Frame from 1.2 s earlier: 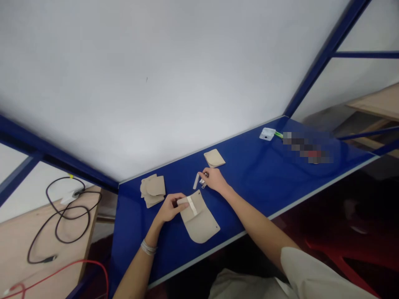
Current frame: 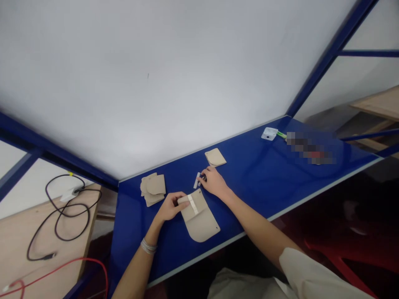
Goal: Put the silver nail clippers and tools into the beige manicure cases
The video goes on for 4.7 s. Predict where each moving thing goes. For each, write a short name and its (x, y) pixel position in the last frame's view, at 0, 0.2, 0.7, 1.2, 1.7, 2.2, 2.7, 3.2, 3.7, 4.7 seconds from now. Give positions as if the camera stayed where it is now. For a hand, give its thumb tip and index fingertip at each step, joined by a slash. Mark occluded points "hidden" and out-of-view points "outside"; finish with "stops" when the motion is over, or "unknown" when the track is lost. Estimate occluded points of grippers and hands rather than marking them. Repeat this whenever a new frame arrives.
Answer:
open beige manicure case with white strap: (199, 216) (199, 215) (199, 216) (199, 215) (199, 215) (199, 215) (199, 215) (195, 210) (193, 206) (193, 206)
slim silver manicure tool: hidden hidden (205, 180) (205, 180) (206, 179) (206, 179) (207, 181) (201, 176) (196, 182) hidden
left hand: (190, 204)/(189, 203) (190, 203)/(189, 203) (190, 204)/(189, 203) (190, 203)/(189, 203) (190, 203)/(189, 203) (190, 203)/(189, 203) (190, 203)/(189, 202) (186, 195)/(186, 198) (182, 192)/(182, 192) (181, 192)/(182, 189)
right hand: (198, 177)/(201, 175) (199, 177)/(201, 175) (208, 177)/(206, 173) (205, 184)/(206, 176) (205, 181)/(205, 178) (203, 179)/(206, 174) (206, 185)/(204, 174) (199, 178)/(200, 173) (192, 192)/(194, 189) (191, 192)/(194, 189)

